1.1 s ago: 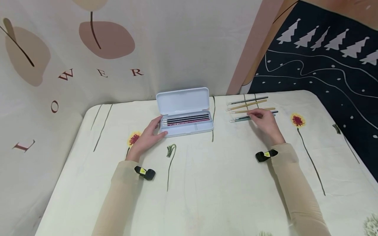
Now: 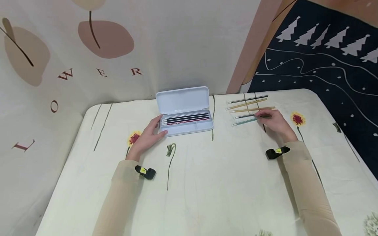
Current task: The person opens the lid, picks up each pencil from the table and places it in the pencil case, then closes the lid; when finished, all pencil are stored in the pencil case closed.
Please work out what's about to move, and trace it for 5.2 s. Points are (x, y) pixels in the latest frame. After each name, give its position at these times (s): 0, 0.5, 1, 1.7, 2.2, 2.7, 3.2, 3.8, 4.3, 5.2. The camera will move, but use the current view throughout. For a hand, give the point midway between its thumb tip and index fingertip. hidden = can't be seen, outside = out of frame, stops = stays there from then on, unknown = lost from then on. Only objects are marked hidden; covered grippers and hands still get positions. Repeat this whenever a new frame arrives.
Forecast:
teal pencil: (254, 121) (254, 121) (253, 121) (250, 122) (248, 122) (238, 120) (226, 118) (211, 118) (199, 119) (185, 118)
right hand: (252, 116) (253, 119) (251, 120) (249, 121) (246, 121) (236, 120) (226, 118) (211, 118) (200, 118) (184, 118)

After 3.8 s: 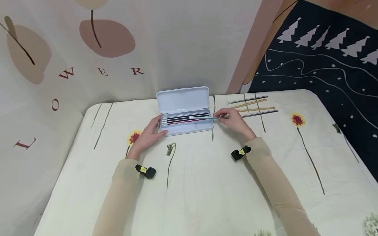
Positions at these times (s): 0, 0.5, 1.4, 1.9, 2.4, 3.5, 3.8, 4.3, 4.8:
teal pencil: (211, 118) (199, 118) (185, 118) (184, 119) (184, 121) stops
right hand: (212, 118) (200, 118) (184, 118) (182, 119) (183, 120) (191, 120) (195, 121) (205, 120) (218, 117)

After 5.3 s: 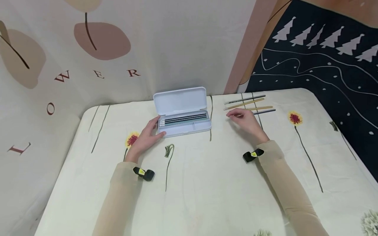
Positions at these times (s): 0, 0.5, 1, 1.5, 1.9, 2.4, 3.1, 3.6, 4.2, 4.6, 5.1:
right hand: (224, 116) (233, 114) (241, 114) (250, 113) (255, 112) (261, 113) (263, 114) (262, 115) (260, 116) (257, 117) (253, 117)

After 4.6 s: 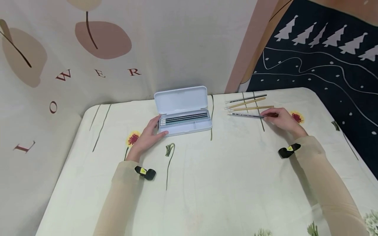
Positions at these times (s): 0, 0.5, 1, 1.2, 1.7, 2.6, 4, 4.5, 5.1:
dark blue pencil: (253, 116) (249, 116) (242, 116) (239, 117) (231, 117) (209, 116) (185, 119) stops
right hand: (258, 116) (254, 116) (247, 117) (244, 117) (237, 118) (215, 117) (193, 117) (192, 116) (190, 116)

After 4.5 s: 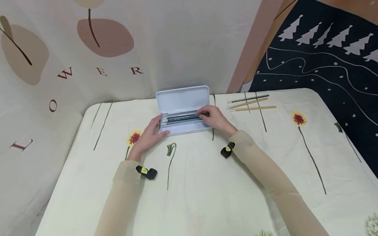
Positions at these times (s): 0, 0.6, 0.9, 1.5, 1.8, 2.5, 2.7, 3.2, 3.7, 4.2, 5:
right hand: (193, 115) (191, 116) (194, 115) (205, 116) (210, 115) (227, 113) (232, 112) (244, 109) (253, 107) (260, 106) (262, 109)

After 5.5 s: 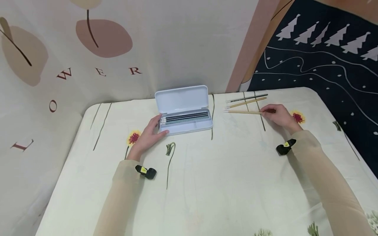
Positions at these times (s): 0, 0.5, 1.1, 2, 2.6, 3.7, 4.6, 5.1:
yellow pencil: (249, 112) (247, 115) (239, 117) (225, 118) (209, 117) (185, 116) (183, 116) (182, 117)
right hand: (257, 112) (256, 113) (251, 115) (235, 116) (221, 116) (200, 113) (193, 114) (197, 114)

